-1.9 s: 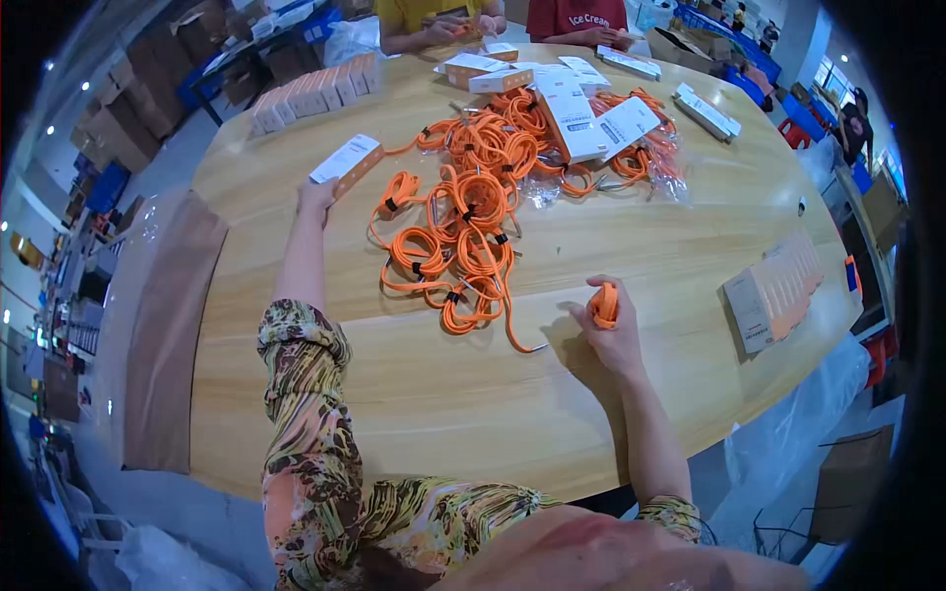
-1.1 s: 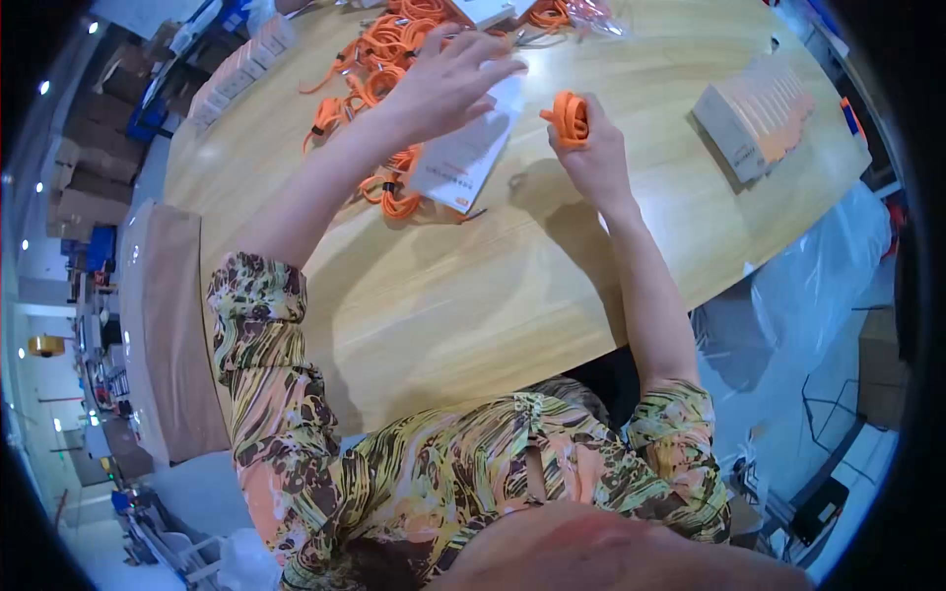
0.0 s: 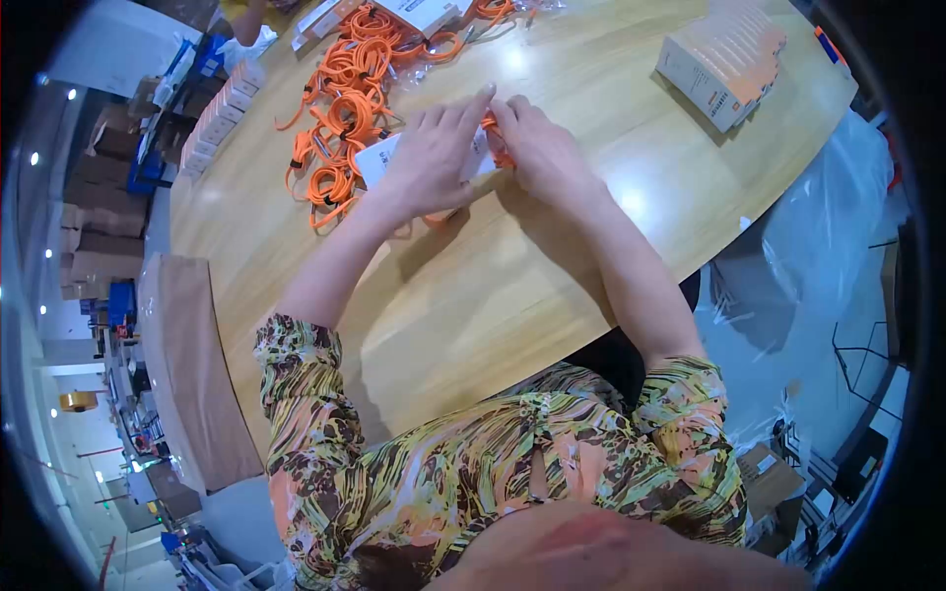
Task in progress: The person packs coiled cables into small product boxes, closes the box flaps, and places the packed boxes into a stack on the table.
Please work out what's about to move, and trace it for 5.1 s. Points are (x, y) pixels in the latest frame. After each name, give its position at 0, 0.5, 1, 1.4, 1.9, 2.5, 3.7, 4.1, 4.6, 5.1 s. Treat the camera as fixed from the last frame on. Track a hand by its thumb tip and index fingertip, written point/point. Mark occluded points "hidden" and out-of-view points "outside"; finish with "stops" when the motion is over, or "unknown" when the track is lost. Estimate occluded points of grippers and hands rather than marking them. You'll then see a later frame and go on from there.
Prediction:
white and orange product box: (421, 163) (454, 165) (453, 143) (473, 124) (461, 130) (466, 128) (465, 145) stops
coiled orange cable: (497, 140) (516, 138) (517, 105) (467, 81) (458, 94) (460, 122) (458, 133) (451, 137) hidden hidden
left hand: (467, 168)/(483, 84) (485, 185)/(492, 92) (496, 165)/(460, 71) (502, 117)/(417, 68) (437, 93)/(411, 70) (470, 128)/(423, 82) (424, 123)/(447, 78) (427, 128)/(459, 85) (461, 140)/(455, 103) (455, 141)/(450, 111)
right hand: (508, 137)/(503, 110) (505, 108)/(517, 88) (535, 78)/(551, 17) (504, 82)/(485, 71) (494, 82)/(477, 67) (497, 108)/(483, 86) (476, 111)/(466, 92) (463, 110)/(450, 64) (469, 124)/(456, 100) (472, 132)/(464, 95)

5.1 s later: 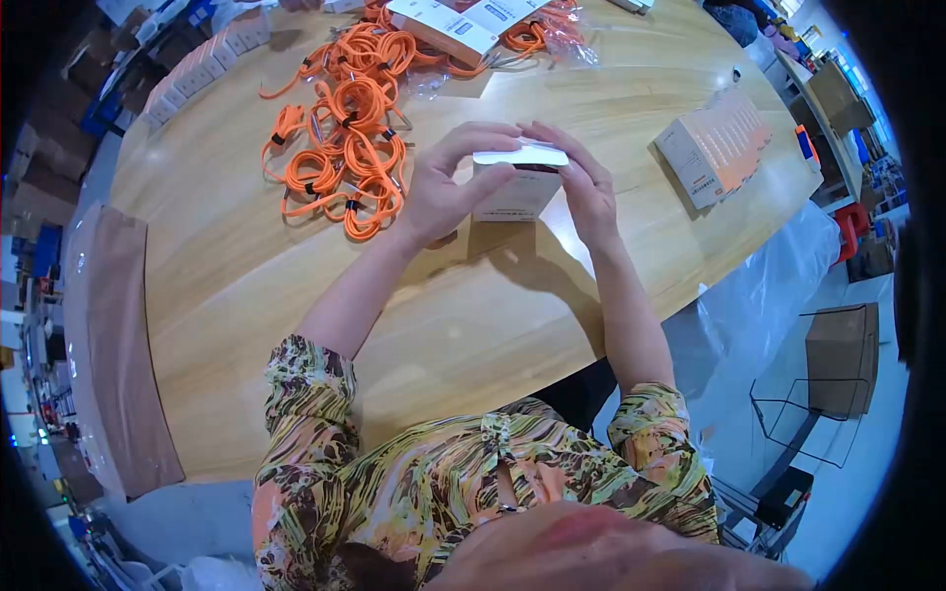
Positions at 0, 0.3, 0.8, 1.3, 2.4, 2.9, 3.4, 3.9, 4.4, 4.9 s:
white and orange product box: (517, 185) (513, 181) (516, 182) (526, 184) (523, 191) (507, 192) (513, 192) (558, 171) (663, 176) (659, 173)
left hand: (510, 173)/(518, 143) (506, 152)/(515, 126) (509, 159)/(521, 124) (523, 169)/(528, 133) (515, 169)/(522, 152) (514, 175)/(510, 164) (517, 200)/(509, 177) (503, 192)/(475, 113) (118, 206)/(197, 8) (141, 132)/(205, 16)
right hand: (533, 171)/(536, 134) (556, 162)/(547, 137) (548, 165)/(545, 135) (538, 166)/(545, 144) (556, 173)/(551, 150) (552, 179)/(543, 161) (542, 195)/(540, 166) (579, 202)/(606, 146) (679, 182)/(687, 160) (674, 186)/(685, 157)

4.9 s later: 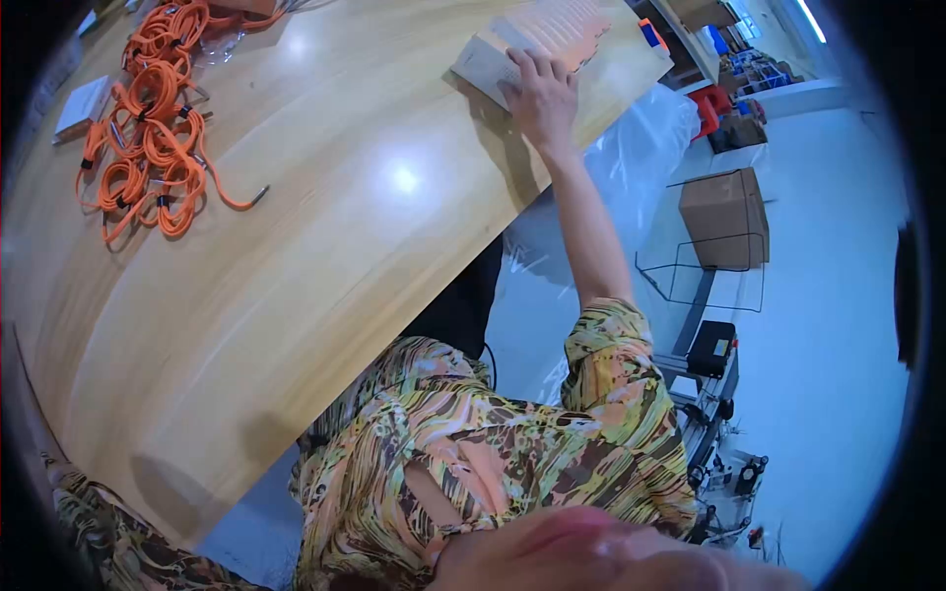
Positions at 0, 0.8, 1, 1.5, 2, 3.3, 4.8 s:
white and orange product box: (489, 72) (520, 71) stops
white and orange product box: (81, 109) (81, 109) (81, 109) (81, 109) (66, 108) (63, 187) (273, 80)
coiled orange cable: (171, 145) (171, 145) (171, 145) (171, 145) (171, 145) (172, 146) (428, 20)
right hand: (509, 82)/(518, 51) (389, 4)/(388, 22) (354, 29)/(358, 48) (344, 37)/(348, 63) (266, 195)/(279, 180) (186, 136)/(205, 110) (422, 18)/(372, 16)

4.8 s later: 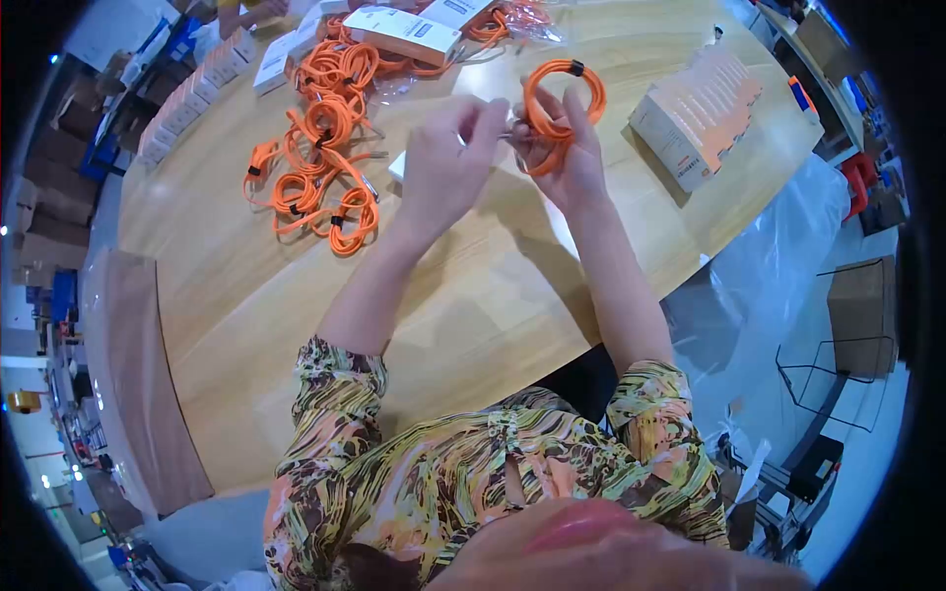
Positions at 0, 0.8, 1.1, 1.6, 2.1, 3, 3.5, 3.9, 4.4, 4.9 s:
white and orange product box: (408, 163) (408, 163) (408, 163) (408, 163) (408, 163) (510, 146) (508, 114) (494, 145) (489, 149) (501, 149)
coiled orange cable: (562, 103) (561, 111) (562, 112) (509, 135) (516, 140) (556, 138) (536, 93) (482, 107) hidden hidden
left hand: (502, 120)/(494, 115) (509, 115)/(524, 121) (514, 136)/(527, 147) (496, 112)/(499, 119) (491, 104)/(507, 127) (512, 163)/(511, 91) (522, 153)/(480, 82) (526, 143)/(443, 81) (475, 114)/(470, 104) (486, 123)/(488, 90)
right hand: (563, 94)/(520, 88) (539, 103)/(530, 81) (527, 127)/(499, 120) (498, 135)/(490, 132) (530, 110)/(525, 111) (556, 96)/(561, 90) (543, 110)/(565, 67) (525, 117)/(509, 88) (535, 111)/(504, 92) (529, 116)/(521, 91)

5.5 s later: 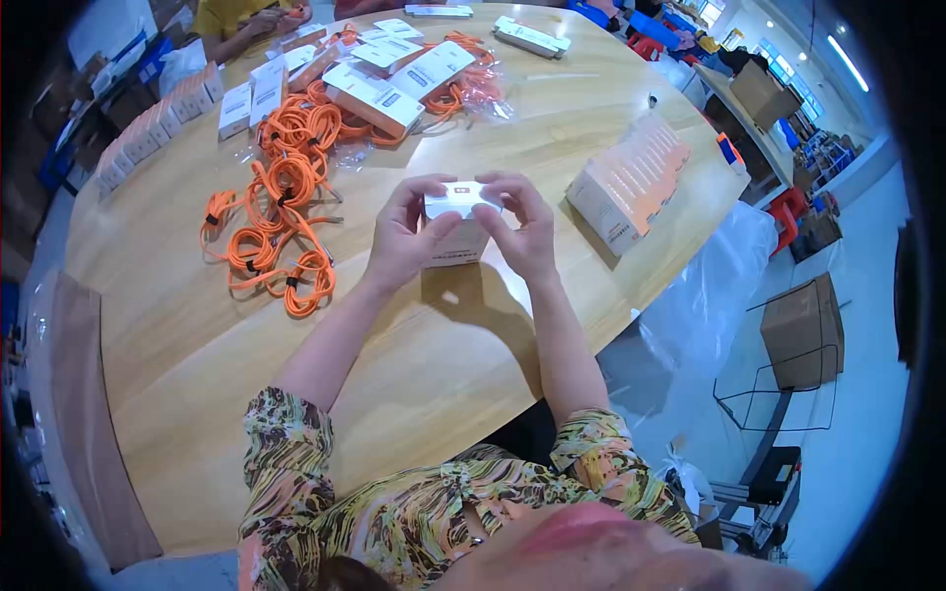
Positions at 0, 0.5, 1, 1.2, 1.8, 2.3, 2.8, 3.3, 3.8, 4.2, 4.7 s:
white and orange product box: (455, 226) (456, 228) (455, 226) (465, 207) (574, 222) (594, 232) stops
white and orange product box: hidden hidden hidden hidden hidden (377, 100) (377, 100) (377, 100) (377, 100) (378, 96) (425, 199)
coiled orange cable: (290, 180) (290, 180) (290, 180) (290, 180) (290, 180) (290, 180) (301, 169) (439, 224) (446, 205) (455, 196) (505, 171)
left hand: (456, 214)/(450, 194) (455, 205)/(453, 192) (452, 219)/(447, 185) (451, 244)/(422, 186) (434, 243)/(429, 212) (298, 164)/(274, 157) (287, 181)/(280, 153) (418, 188)/(423, 193) (404, 143)/(406, 149) (385, 94)/(369, 101) (413, 218)/(409, 178)
right hand: (476, 211)/(482, 192) (480, 203)/(472, 192) (465, 208)/(477, 171) (478, 231)/(507, 179) (545, 215)/(553, 185) (423, 252)/(419, 248) (425, 255)/(429, 222) (416, 260)/(447, 188) (439, 236)/(452, 202) (446, 224)/(461, 195) (496, 189)/(501, 167)

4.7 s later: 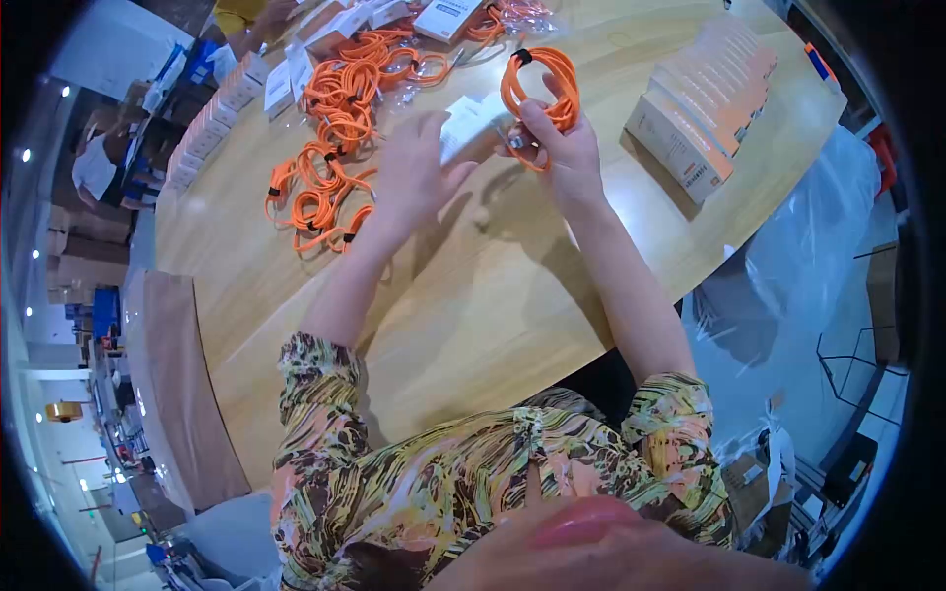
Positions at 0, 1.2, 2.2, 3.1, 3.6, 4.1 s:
white and orange product box: (464, 133) (471, 141) (496, 168) (466, 153) stops
coiled orange cable: (540, 89) (557, 89) hidden (489, 134) (494, 132) (441, 139)
left hand: (455, 155)/(440, 115) (494, 147)/(451, 96) (504, 189)/(484, 123) (445, 138)/(435, 113) (438, 136)/(439, 110) (445, 146)/(455, 113)
right hand: (525, 111)/(535, 85) (538, 101)/(561, 82) (528, 123)/(538, 119) (483, 153)/(484, 101) (494, 142)/(512, 106) (465, 134)/(459, 128)

